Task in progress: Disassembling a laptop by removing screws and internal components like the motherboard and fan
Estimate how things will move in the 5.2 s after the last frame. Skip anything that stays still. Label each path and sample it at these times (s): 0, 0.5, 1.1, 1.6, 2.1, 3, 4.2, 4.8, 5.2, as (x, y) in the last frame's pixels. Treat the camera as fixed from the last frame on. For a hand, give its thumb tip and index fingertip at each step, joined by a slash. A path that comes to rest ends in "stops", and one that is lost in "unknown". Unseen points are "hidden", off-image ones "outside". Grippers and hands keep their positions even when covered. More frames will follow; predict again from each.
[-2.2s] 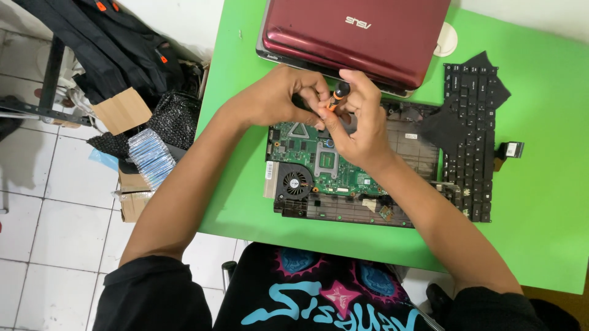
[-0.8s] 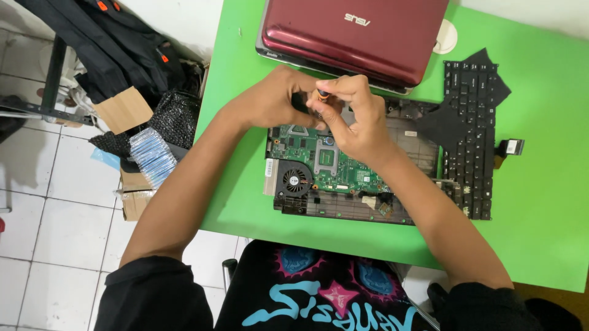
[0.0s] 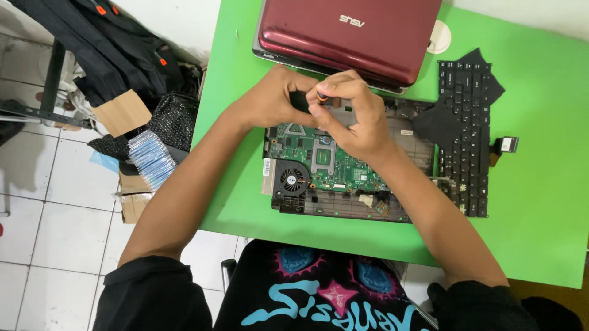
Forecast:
left hand: (326, 127)/(311, 114) (326, 129)/(324, 116) (327, 120)/(331, 112) (331, 126)/(328, 107) (327, 118)/(313, 106) (325, 123)/(329, 108) (322, 126)/(326, 109) (324, 122)/(326, 114) (327, 126)/(321, 106)
right hand: (310, 106)/(316, 88) (319, 98)/(318, 86) (319, 94)/(324, 83) (320, 94)/(328, 79) (312, 102)/(317, 87) (324, 94)/(328, 81) (323, 97)/(322, 81) (322, 97)/(324, 79) (320, 99)/(327, 80)

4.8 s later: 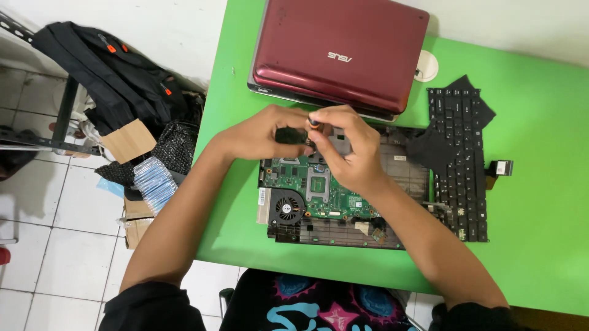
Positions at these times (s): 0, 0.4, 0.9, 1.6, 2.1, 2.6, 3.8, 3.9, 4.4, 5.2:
orange and black screwdriver: (312, 129) (315, 129) (309, 131) (317, 124) (318, 120) (327, 120) (357, 105) (356, 105) (357, 104) (332, 93)
left hand: (314, 153)/(316, 147) (319, 156)/(312, 137) (309, 151)/(308, 135) (314, 149)/(317, 133) (310, 147)/(314, 125) (307, 136)/(313, 124) (316, 125)/(314, 126) (317, 124)/(318, 123) (319, 125)/(326, 119) (294, 108)/(300, 104)
right hand: (311, 132)/(311, 116) (308, 133)/(314, 116) (305, 136)/(305, 117) (321, 126)/(314, 100) (312, 128)/(320, 98) (333, 114)/(345, 92) (375, 95)/(399, 80) (372, 96)/(396, 81) (372, 96)/(395, 80) (335, 82)/(352, 62)

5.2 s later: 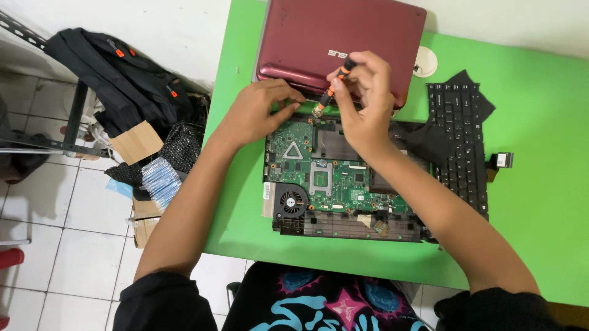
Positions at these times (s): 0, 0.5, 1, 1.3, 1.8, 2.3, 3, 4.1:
orange and black screwdriver: (333, 89) (324, 96) (324, 97) (324, 96) (324, 97) (322, 96) (325, 93) (319, 97)
left hand: (297, 105)/(303, 101) (307, 118)/(312, 114) (311, 118)/(313, 113) (311, 118)/(312, 114) (311, 117)/(310, 113) (312, 117)/(318, 111) (318, 117)/(316, 109) (321, 119)/(332, 113)
right hand: (335, 78)/(351, 58) (322, 97)/(334, 75) (323, 95)/(333, 73) (324, 94)/(336, 73) (323, 95)/(335, 75) (316, 98)/(328, 82) (320, 94)/(333, 86) (311, 91)/(320, 86)

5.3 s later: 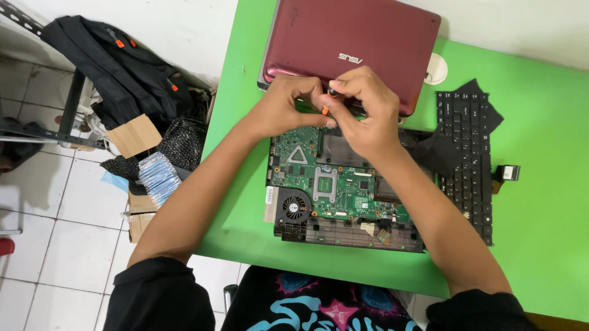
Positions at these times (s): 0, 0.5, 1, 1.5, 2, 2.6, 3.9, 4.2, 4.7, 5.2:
orange and black screwdriver: (329, 100) (330, 100) (332, 98) (331, 96) (331, 96) (330, 98) (330, 96) (334, 102) (335, 96) (341, 97)
right hand: (325, 95)/(332, 85) (322, 98)/(332, 87) (322, 103)/(334, 88) (321, 106)/(334, 84) (330, 98)/(335, 85) (324, 105)/(336, 82) (324, 103)/(333, 86) (328, 98)/(335, 86) (334, 97)/(340, 76) (343, 92)/(351, 67)

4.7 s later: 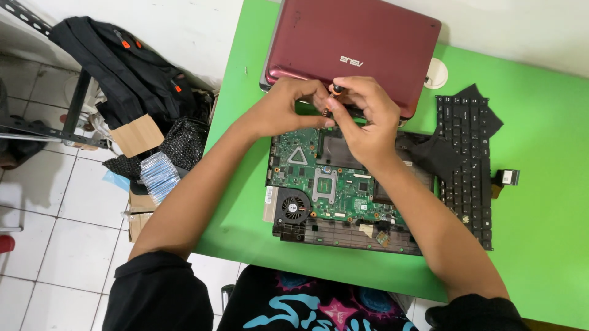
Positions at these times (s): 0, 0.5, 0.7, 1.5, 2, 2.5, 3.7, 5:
orange and black screwdriver: (334, 97) (339, 98) (339, 99) (376, 85) (373, 87) (371, 89) (370, 89) (333, 102)
left hand: (331, 127)/(331, 110) (329, 120)/(331, 106) (329, 120)/(330, 106) (329, 116)/(330, 115) (334, 108)/(341, 104) (338, 111)/(343, 106) (338, 112)/(337, 107) (304, 119)/(303, 114)
right hand: (332, 99)/(338, 78) (342, 94)/(349, 69) (339, 94)/(348, 71) (396, 72)/(414, 59) (392, 73)/(408, 61) (389, 74)/(405, 61) (391, 74)/(408, 61) (331, 100)/(356, 61)

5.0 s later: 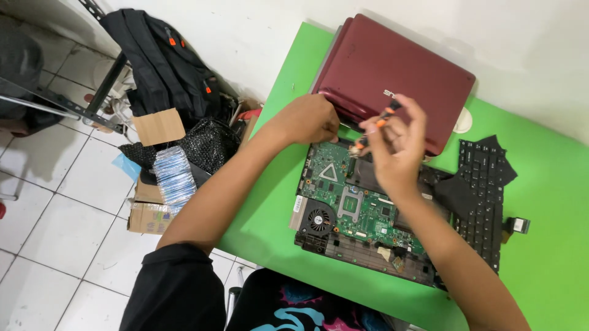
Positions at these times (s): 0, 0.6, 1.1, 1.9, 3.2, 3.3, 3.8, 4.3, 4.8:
orange and black screwdriver: (374, 130) (396, 147) (436, 183) (477, 192) (520, 197) (520, 196) (517, 196) (453, 257) (452, 249)
left hand: (336, 140)/(336, 135) (337, 140)/(333, 135) (341, 172)/(344, 167) (393, 247)/(398, 232) (431, 263)/(436, 256) (437, 254)/(426, 253) (439, 254)/(439, 252) (419, 250)/(428, 243) (419, 248)/(424, 247)
right hand: (372, 127)/(402, 97) (398, 143)/(431, 118) (443, 174)/(473, 155) (491, 185)/(531, 177) (544, 192)/(572, 182) (545, 191)/(571, 182) (540, 190)/(570, 181) (442, 265)/(441, 257) (439, 271)/(438, 260)

